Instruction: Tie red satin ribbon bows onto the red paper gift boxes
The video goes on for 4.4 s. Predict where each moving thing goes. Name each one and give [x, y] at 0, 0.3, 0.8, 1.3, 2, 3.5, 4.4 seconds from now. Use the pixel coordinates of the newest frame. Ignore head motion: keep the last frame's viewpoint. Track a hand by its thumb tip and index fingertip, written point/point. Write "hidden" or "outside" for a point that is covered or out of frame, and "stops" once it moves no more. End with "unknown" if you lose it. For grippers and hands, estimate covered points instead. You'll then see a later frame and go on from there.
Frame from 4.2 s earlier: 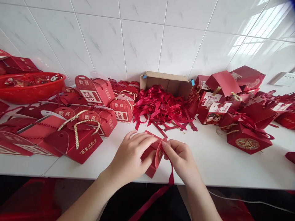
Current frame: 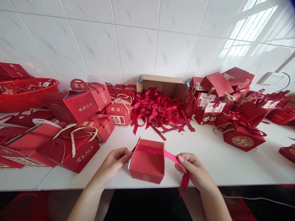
small red paper gift box: [147, 161] [147, 161] [147, 161] [147, 161] [147, 161] [147, 161] [152, 153]
red satin ribbon: [159, 151] [159, 151] [150, 151] [148, 153] [150, 158] [149, 158] [154, 140]
left hand: [135, 154]/[126, 163] [128, 155]/[118, 166] [83, 134]/[93, 142] [65, 94]/[105, 98] [132, 110]/[126, 93] [131, 85]/[123, 88] [137, 77]/[131, 83]
right hand: [178, 156]/[185, 171] [184, 157]/[190, 173] [204, 139]/[201, 152] [198, 122]/[195, 109] [186, 109]/[187, 100] [195, 96]/[194, 98] [196, 86]/[193, 89]

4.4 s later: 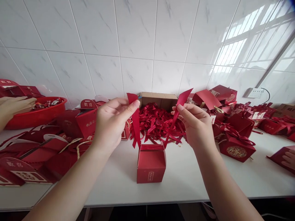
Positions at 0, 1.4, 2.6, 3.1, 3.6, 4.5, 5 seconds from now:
red satin ribbon: [151, 147] [145, 134] [150, 151] [150, 151] [150, 151] [150, 152] [149, 154]
left hand: [139, 102]/[134, 106] [147, 123]/[149, 121] [109, 158]/[106, 165] [129, 156]/[130, 150] [145, 153]/[141, 144] [146, 153]/[140, 157] [144, 155]/[129, 159]
right hand: [179, 106]/[179, 108] [157, 132]/[149, 133] [188, 159]/[193, 164] [172, 153]/[171, 142] [155, 162]/[153, 141] [162, 152]/[170, 159] [163, 154]/[172, 160]

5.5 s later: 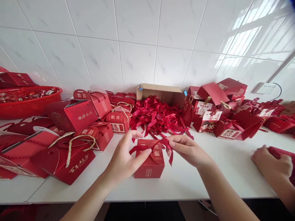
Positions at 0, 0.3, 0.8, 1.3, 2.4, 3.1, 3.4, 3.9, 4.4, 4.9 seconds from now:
small red paper gift box: [150, 160] [150, 161] [150, 161] [150, 163] [146, 167] [147, 163] [147, 166] stops
red satin ribbon: [159, 143] [159, 142] [154, 145] [155, 149] [152, 143] [153, 152] [151, 147] [147, 146] stops
left hand: [148, 148]/[143, 138] [152, 139]/[150, 133] [142, 142]/[142, 136] [143, 147]/[134, 155] [159, 130]/[160, 133] [145, 131]/[143, 130] [151, 147]/[148, 144] [149, 147]/[146, 149] [147, 149]/[149, 147] [146, 146]/[150, 143]
right hand: [170, 143]/[168, 152] [163, 144]/[162, 144] [154, 143]/[156, 148] [156, 146]/[157, 152] [148, 149]/[155, 156] [151, 144]/[161, 156] [153, 143]/[160, 157] [152, 144]/[155, 150] [150, 151]/[148, 149] [151, 149]/[149, 154]

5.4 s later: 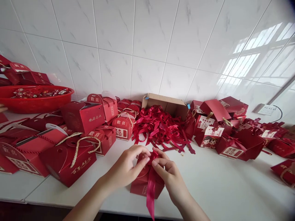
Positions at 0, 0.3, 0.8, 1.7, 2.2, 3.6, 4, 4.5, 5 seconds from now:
small red paper gift box: [148, 177] [146, 181] [147, 184] [145, 185] [145, 184] [145, 183] [145, 184] [146, 184] [147, 185]
red satin ribbon: [153, 161] [151, 166] [151, 169] [147, 171] stops
left hand: [149, 158]/[152, 156] [147, 165]/[150, 166] [147, 166]/[151, 168] [143, 159]/[149, 163] [142, 167]/[146, 164] [150, 160]/[143, 167] [150, 156]/[144, 165] [150, 162]/[140, 164] [156, 163]/[146, 168]
right hand: [152, 160]/[149, 169] [156, 171]/[151, 167] [163, 174]/[160, 168] [159, 171]/[142, 169] [156, 177]/[142, 173] [155, 176]/[142, 174] [156, 175]/[142, 174] [157, 175]/[143, 175] [158, 175]/[149, 178]

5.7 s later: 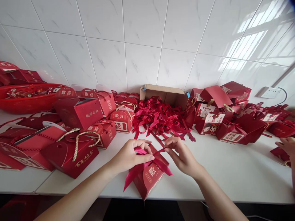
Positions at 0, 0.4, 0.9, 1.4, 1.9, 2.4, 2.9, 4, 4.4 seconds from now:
red satin ribbon: [149, 160] [150, 158] [151, 160] [149, 160] [150, 160] [151, 161] [148, 161] [141, 160] [144, 162]
left hand: [155, 158]/[147, 159] [154, 155]/[151, 154] [155, 160]/[147, 159] [155, 158]/[149, 158] [153, 162]/[145, 160] [154, 163]/[144, 162] [149, 153]/[141, 159] [150, 138]/[151, 144] [123, 146]/[130, 147]
right hand: [168, 149]/[166, 146] [162, 155]/[161, 151] [162, 153]/[162, 155] [164, 151]/[163, 153] [164, 150]/[164, 152] [162, 146]/[163, 149] [168, 148]/[167, 148] [148, 158]/[149, 162] [151, 162]/[148, 159]

